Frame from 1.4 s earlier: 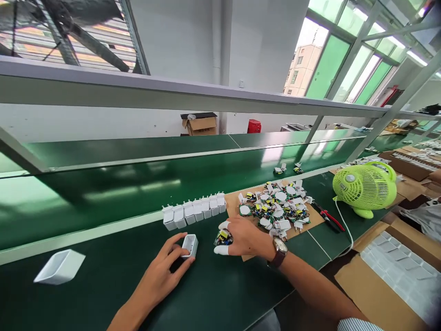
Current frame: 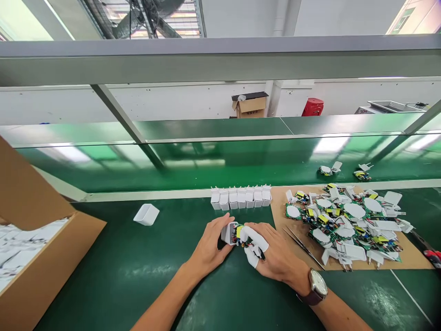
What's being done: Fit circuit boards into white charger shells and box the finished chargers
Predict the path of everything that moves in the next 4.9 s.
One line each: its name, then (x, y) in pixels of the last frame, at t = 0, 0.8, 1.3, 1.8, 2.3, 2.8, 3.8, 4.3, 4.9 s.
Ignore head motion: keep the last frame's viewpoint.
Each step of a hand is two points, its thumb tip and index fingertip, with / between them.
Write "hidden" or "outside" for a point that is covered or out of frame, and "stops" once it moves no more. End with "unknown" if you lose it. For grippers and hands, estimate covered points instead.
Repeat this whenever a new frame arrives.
white charger shell: (229, 234) (231, 234) (231, 234) (236, 236) (235, 234) (237, 232) (239, 240) (238, 238) (238, 236)
circuit board with plug cap: (243, 236) (242, 235) (242, 234) (235, 239) (226, 229) (233, 229) stops
circuit board with plug cap: (362, 173) (362, 173) (362, 173) (362, 173) (362, 173) (362, 173) (298, 180) (266, 165) (290, 178)
circuit board with plug cap: (329, 169) (329, 169) (329, 169) (329, 169) (329, 169) (329, 169) (329, 169) (329, 169) (279, 174)
left hand: (231, 239)/(230, 216) (232, 240)/(233, 217) (232, 240)/(233, 217) (235, 248)/(234, 220) (227, 236)/(223, 209) (229, 235)/(221, 209) (225, 231)/(225, 214) unknown
right hand: (255, 246)/(241, 229) (254, 245)/(241, 224) (255, 246)/(241, 225) (248, 245)/(240, 227) (243, 244)/(233, 230) (244, 242)/(237, 231) (290, 180)/(291, 175) (269, 171)/(269, 164) (299, 186)/(288, 181)

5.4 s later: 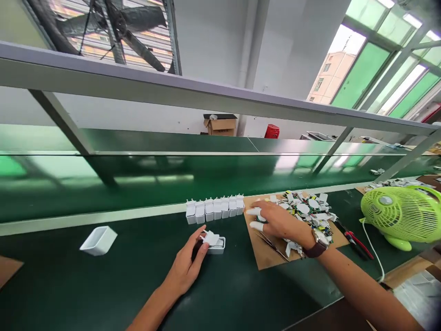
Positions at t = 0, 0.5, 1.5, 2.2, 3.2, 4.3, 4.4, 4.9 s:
white charger shell: (216, 245) (212, 244) (217, 247) (217, 240) (217, 246) (179, 214) stops
white charger shell: (99, 241) (99, 241) (99, 241) (99, 241) (99, 241) (99, 241) (99, 241) (120, 245)
left hand: (204, 243)/(204, 227) (201, 242)/(201, 226) (218, 259)/(207, 231) (220, 265)/(207, 228) (219, 253)/(223, 244) (183, 220)/(180, 215) (183, 222)/(181, 216) (127, 243)/(117, 229)
right hand: (255, 226)/(248, 220) (216, 252)/(209, 242) (219, 236)/(209, 244) (219, 244)/(217, 236) (217, 263)/(215, 231) (219, 257)/(215, 233) (220, 256)/(216, 233) (219, 261)/(213, 239)

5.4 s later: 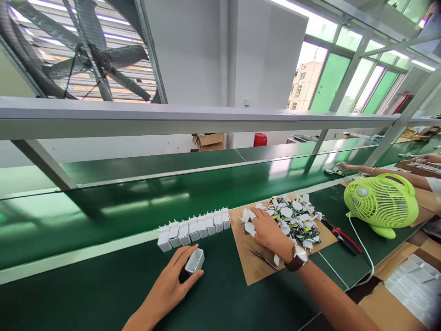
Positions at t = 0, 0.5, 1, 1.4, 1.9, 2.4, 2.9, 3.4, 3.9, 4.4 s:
white charger shell: (195, 262) (193, 263) (194, 264) (194, 264) (185, 266) (182, 265) (183, 260) (187, 261) stops
circuit board with plug cap: hidden (252, 227) (210, 276) (210, 276) (206, 275) (202, 269) (202, 252) (200, 256) stops
left hand: (196, 267)/(198, 247) (192, 274)/(196, 248) (193, 276)/(195, 254) (193, 276)/(195, 251) (188, 276)/(191, 246) (184, 276)/(188, 245) (186, 270)/(182, 239) (191, 271)/(187, 241) (193, 271)/(189, 242) (193, 272)/(190, 242)
right hand: (255, 231)/(247, 225) (252, 235)/(243, 224) (248, 242)/(235, 236) (265, 222)/(253, 217) (207, 283)/(216, 276) (213, 274)/(200, 254) (215, 259)/(205, 240) (213, 264)/(200, 245) stops

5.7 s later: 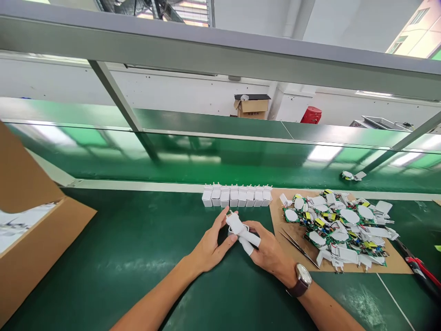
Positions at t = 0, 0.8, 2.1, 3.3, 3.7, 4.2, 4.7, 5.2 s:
white charger shell: (240, 230) (239, 230) (242, 233) (243, 233) (240, 235) (241, 237) (210, 224) (199, 195)
left hand: (233, 236)/(229, 207) (231, 226)/(234, 227) (243, 249)/(237, 218) (242, 244)/(238, 239) (243, 243)/(242, 238) (248, 254)/(244, 244) (218, 243)/(210, 230) (203, 203)/(196, 200)
right hand: (247, 240)/(238, 227) (245, 241)/(236, 232) (245, 233)/(239, 226) (237, 251)/(246, 213) (238, 252)/(242, 213) (239, 252)/(243, 214) (241, 243)/(241, 225) (242, 245)/(239, 225)

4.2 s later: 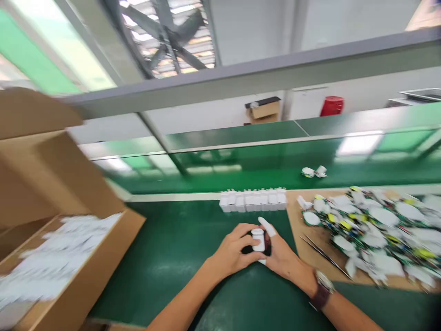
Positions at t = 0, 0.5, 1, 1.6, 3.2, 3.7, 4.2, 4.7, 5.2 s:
white charger shell: (225, 202) (225, 202) (225, 202) (226, 204) (13, 307) (17, 312) hidden hidden hidden
white charger shell: (258, 240) (228, 227) (218, 202) (218, 205) outside outside hidden hidden hidden
circuit board with plug cap: (314, 172) (314, 172) (314, 172) (314, 172) (314, 172) (314, 172) (314, 172) (314, 172) (304, 165)
assembled white charger: (233, 201) (233, 201) (233, 201) (233, 204) (36, 303) (39, 308) hidden hidden hidden
left hand: (264, 256)/(260, 246) (237, 245)/(229, 233) (222, 208)/(216, 206) (231, 214)/(233, 198) (23, 307)/(4, 272) (39, 289)/(25, 286) (58, 238)/(34, 219) (240, 184)/(236, 173) (266, 175)/(260, 163)
right hand: (258, 255)/(259, 218) (261, 247)/(260, 229) (261, 249)/(257, 229) (264, 248)/(256, 232) unknown

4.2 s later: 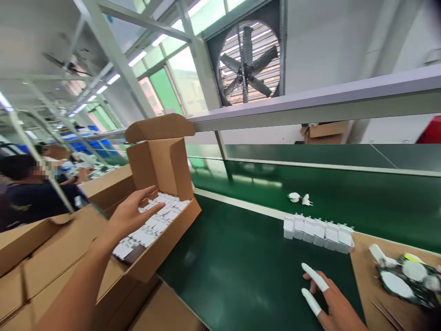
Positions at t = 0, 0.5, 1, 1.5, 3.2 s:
circuit board with plug cap: (299, 199) (299, 199) (336, 197) outside hidden
bunch of white chargers: (298, 228) (298, 228) (298, 228) (298, 228) (290, 250)
left hand: (166, 205)/(158, 189) (289, 206)/(286, 192) (330, 205)/(321, 190) (397, 300)/(426, 269) (285, 271)/(309, 231)
right hand: (312, 299)/(305, 278) (322, 303)/(303, 280) (312, 315)/(312, 311) (313, 317)/(306, 309) (324, 303)/(306, 292)

